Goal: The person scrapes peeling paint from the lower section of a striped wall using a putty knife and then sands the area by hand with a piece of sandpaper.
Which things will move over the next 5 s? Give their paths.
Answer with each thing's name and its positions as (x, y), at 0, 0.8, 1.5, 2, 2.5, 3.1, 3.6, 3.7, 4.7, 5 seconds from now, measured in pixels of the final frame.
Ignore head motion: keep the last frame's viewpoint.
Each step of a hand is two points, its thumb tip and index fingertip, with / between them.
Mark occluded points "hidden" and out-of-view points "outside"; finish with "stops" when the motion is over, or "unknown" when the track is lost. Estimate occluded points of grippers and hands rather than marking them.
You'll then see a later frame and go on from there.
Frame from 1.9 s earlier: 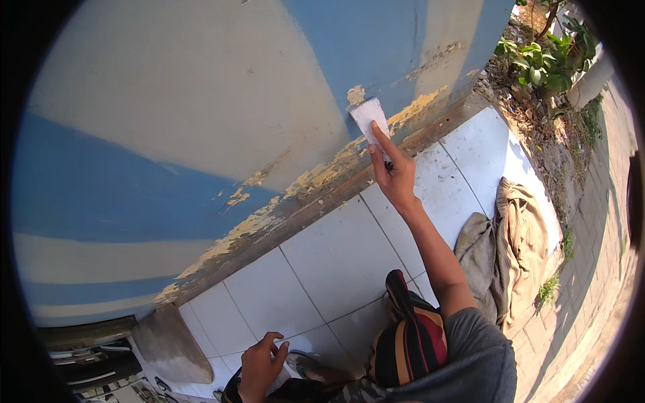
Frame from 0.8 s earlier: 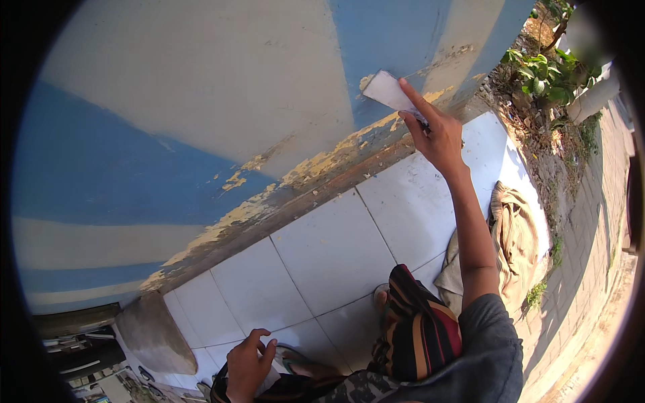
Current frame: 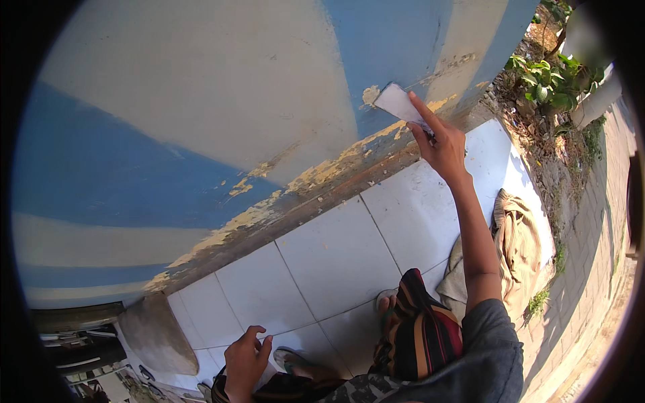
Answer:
putty knife with black handle: (410, 113) (393, 112) (403, 116) (381, 140) (384, 124) (382, 133) (376, 134) (378, 124) (375, 135) (376, 138)
right hand: (403, 122)/(403, 92) (395, 125)/(395, 93) (391, 125)/(399, 92) (377, 152)/(390, 120) (377, 136)/(386, 105) (372, 140)/(382, 110) (372, 141)/(380, 111) (369, 135)/(379, 104) (367, 141)/(376, 112) (370, 147)/(376, 119)

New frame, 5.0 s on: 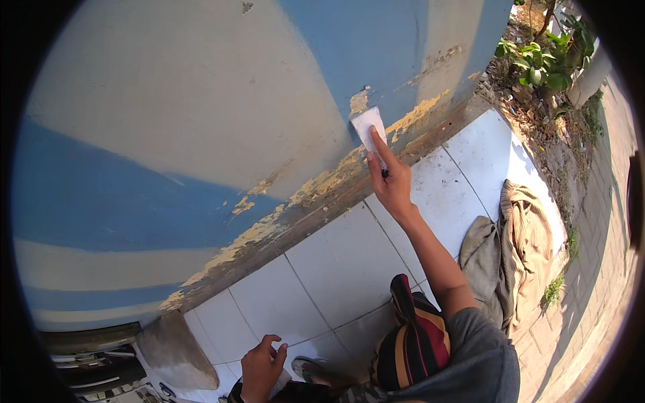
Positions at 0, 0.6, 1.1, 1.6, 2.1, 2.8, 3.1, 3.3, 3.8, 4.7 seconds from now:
putty knife with black handle: (375, 144) (378, 133) (369, 109) (377, 131) (369, 119) (428, 87) (424, 70) (376, 154) (359, 152) (365, 146)
folded piece of sandpaper: (281, 382) (283, 382) (284, 377) (282, 385) (285, 381) (155, 301) (83, 285) (108, 268) (117, 239) (123, 228)
left hand: (287, 347)/(279, 341) (290, 348)/(281, 343) (291, 345)/(283, 339) (286, 348)/(278, 342) (291, 346)/(284, 341) (153, 193)/(139, 209) (45, 195)/(53, 200) (67, 189)/(68, 184) (69, 207)/(69, 198) (71, 197)/(71, 194)
right hand: (370, 153)/(373, 125) (374, 145)/(375, 116) (367, 135)/(370, 105) (368, 135)/(371, 105) (362, 134)/(368, 100) (433, 68)/(439, 55) (425, 58)/(440, 50) (377, 131)/(388, 113) (361, 139)/(377, 117) (364, 135)/(377, 113)

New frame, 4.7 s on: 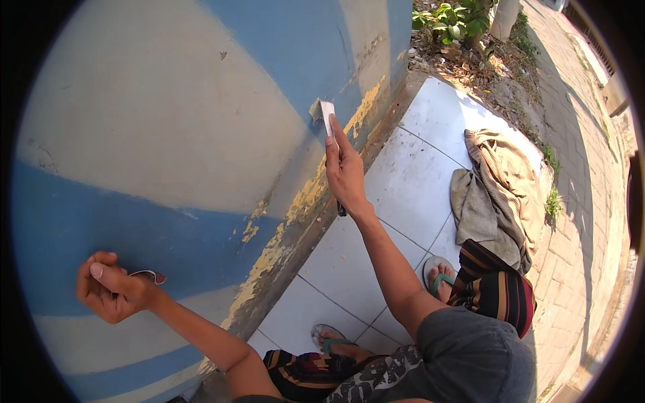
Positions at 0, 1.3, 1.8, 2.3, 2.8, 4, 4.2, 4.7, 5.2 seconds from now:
putty knife with black handle: (333, 145) (321, 156) (323, 150) (325, 150) (326, 148) (335, 134) (329, 143) (323, 149) (330, 145)

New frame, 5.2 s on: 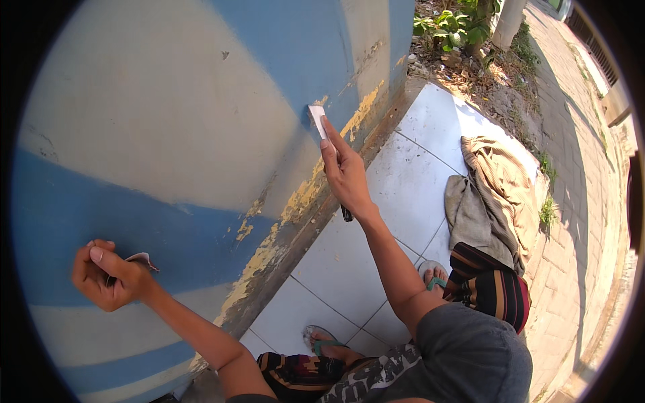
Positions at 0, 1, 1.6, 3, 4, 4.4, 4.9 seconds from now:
putty knife with black handle: (328, 147) (327, 132) (326, 145) (335, 130) (330, 151) (329, 150) (329, 119)
right hand: (325, 136)/(327, 115) (322, 128)/(324, 107) (323, 136)/(325, 115) (329, 118)/(330, 103) (322, 148)/(327, 121) (320, 146)/(324, 120) (321, 122)/(325, 98)

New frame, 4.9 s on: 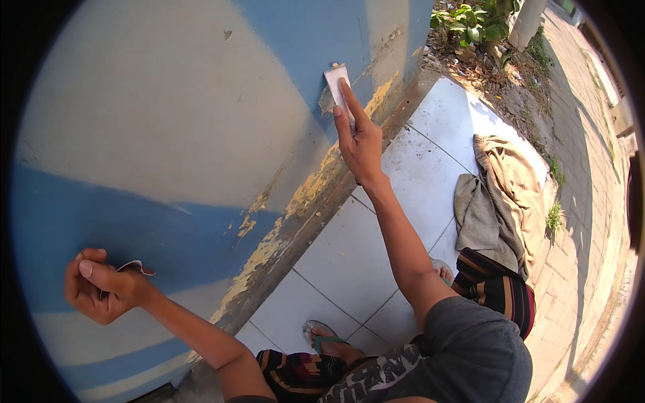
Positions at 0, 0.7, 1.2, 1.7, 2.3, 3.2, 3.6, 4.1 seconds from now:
putty knife with black handle: (346, 111) (350, 109) (356, 109) (346, 124) (350, 130) (351, 128) (355, 116) (347, 128)
right hand: (337, 113)/(342, 87) (342, 110)/(346, 83) (344, 110)/(351, 81) (339, 127)/(342, 99) (340, 127)/(345, 99) (340, 120)/(344, 93) (347, 107)/(353, 83) (340, 121)/(344, 96)

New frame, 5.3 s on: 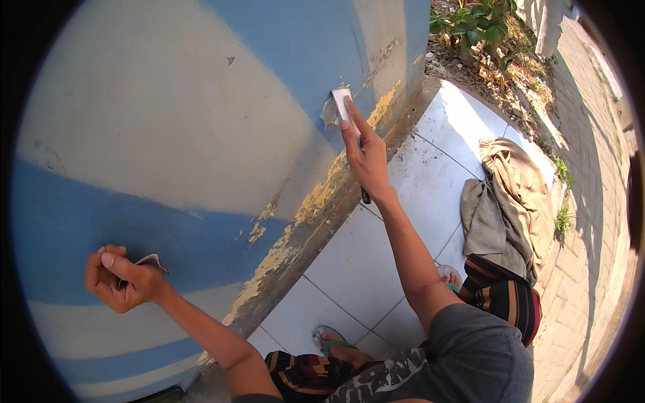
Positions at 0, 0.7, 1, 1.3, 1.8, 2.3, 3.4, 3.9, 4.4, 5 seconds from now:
putty knife with black handle: (351, 131) (361, 110) (332, 163) (338, 160) (336, 164) (399, 120) (370, 224) (357, 181) (352, 192) (335, 212)
folded piece of sandpaper: (149, 263) (150, 262) (150, 263) (149, 266) (149, 263) (150, 266) (275, 282) (320, 347) (301, 352) (305, 359)
left hand: (98, 252)/(97, 250) (101, 253)/(100, 252) (100, 252)/(99, 250) (99, 255)/(98, 253) (99, 251)/(98, 249) (104, 246)/(102, 243) (269, 232)/(261, 236) (326, 308)/(314, 303) (317, 317)/(308, 308) (315, 324)/(305, 312)
right hand: (343, 122)/(349, 98) (354, 101)/(358, 82) (327, 162)/(331, 138) (334, 153)/(338, 132) (331, 155)/(334, 134) (396, 114)/(396, 90) (370, 209)/(369, 197) (355, 181)/(359, 168) (348, 186)/(352, 169) (334, 208)/(335, 189)

